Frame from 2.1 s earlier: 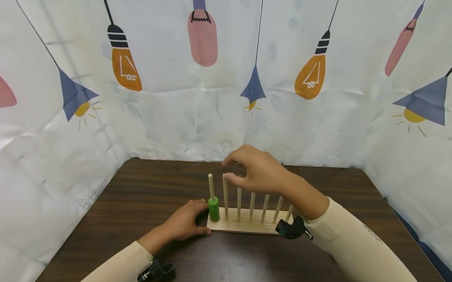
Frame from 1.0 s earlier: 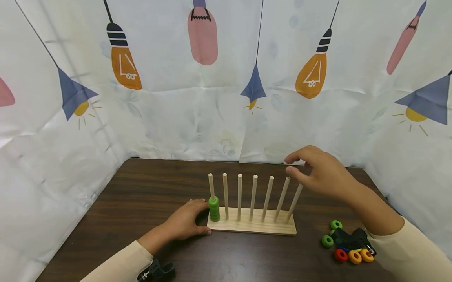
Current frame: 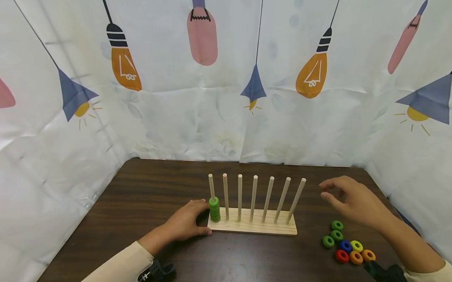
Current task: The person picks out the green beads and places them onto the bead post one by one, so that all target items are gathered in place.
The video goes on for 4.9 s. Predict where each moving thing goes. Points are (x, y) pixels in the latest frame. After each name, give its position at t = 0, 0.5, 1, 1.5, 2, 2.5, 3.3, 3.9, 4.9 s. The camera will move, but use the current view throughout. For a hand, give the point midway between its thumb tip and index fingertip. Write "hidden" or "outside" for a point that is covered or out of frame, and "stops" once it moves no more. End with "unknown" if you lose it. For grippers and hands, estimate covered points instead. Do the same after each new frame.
green ring bead: (337, 226) (337, 226) (337, 226) (336, 225) (336, 221) (330, 214) (323, 198) (322, 188) (316, 179)
right hand: (317, 195) (326, 215) (331, 227) (334, 233) (331, 230) (324, 220) (318, 203) (318, 192) (312, 182)

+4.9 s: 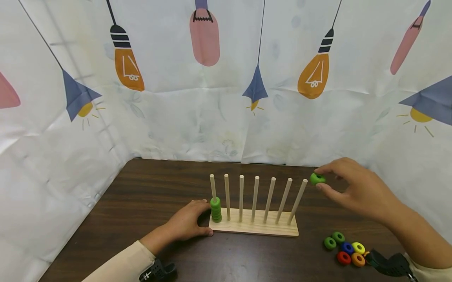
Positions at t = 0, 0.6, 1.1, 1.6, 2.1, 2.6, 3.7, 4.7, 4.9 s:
green ring bead: (318, 179) (309, 177) (302, 176) (294, 176) (287, 177) (280, 176) (264, 175) (249, 173) (245, 173)
right hand: (313, 183) (301, 180) (297, 180) (290, 180) (282, 179) (275, 180) (257, 180) (241, 178) (238, 177)

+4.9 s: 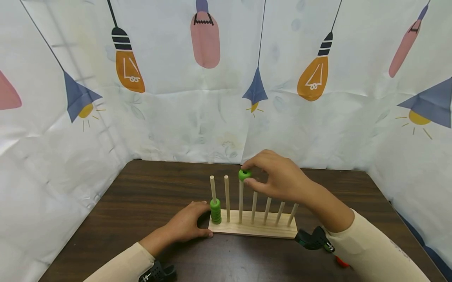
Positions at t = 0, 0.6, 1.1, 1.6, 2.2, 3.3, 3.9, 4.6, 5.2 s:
green ring bead: (244, 175) (236, 173) (227, 174) (217, 174) (212, 175) (215, 199) stops
right hand: (238, 179) (229, 177) (219, 177) (209, 178) (204, 179) (277, 166) (316, 177) (319, 212) (326, 233)

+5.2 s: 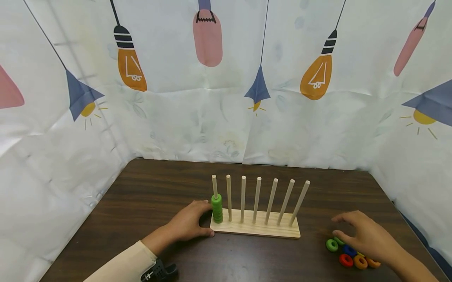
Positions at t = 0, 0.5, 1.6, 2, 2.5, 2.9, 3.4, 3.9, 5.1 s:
green ring bead: (339, 240) (339, 239) (333, 223) (331, 211) (329, 200) (328, 194) (325, 186) (321, 181) (300, 177)
right hand: (328, 234) (334, 243) (327, 230) (325, 217) (324, 205) (322, 198) (319, 190) (314, 183) (294, 181)

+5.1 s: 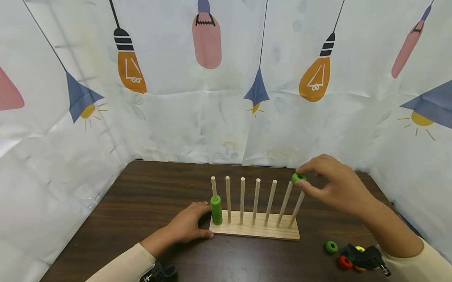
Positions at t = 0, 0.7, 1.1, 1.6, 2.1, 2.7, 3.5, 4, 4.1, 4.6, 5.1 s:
green ring bead: (299, 179) (288, 179) (282, 178) (272, 178) (264, 177) (253, 177) (239, 176) (231, 175) (229, 175) (218, 174) (213, 176)
right hand: (293, 182) (281, 181) (275, 182) (265, 180) (257, 181) (246, 180) (230, 178) (221, 177) (219, 177) (208, 177) (203, 178)

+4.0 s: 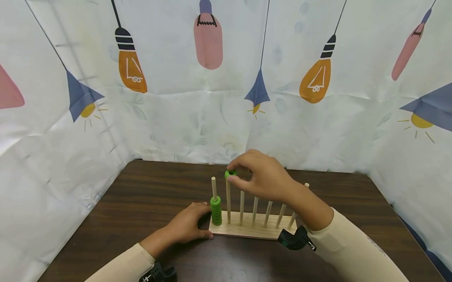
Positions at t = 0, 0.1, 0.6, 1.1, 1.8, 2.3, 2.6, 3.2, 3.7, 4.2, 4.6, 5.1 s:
green ring bead: (231, 175) (229, 175) (218, 175) (213, 176) (215, 196) stops
green ring bead: (330, 248) (330, 248) (330, 248) (330, 248) (330, 248) (330, 248) (330, 248) (330, 248) (330, 248) (331, 248) (331, 248) (330, 234)
right hand: (222, 178) (220, 178) (208, 177) (204, 178) (242, 178) (276, 176) (298, 177) (315, 202) (313, 232) (317, 247) (320, 251) (322, 240)

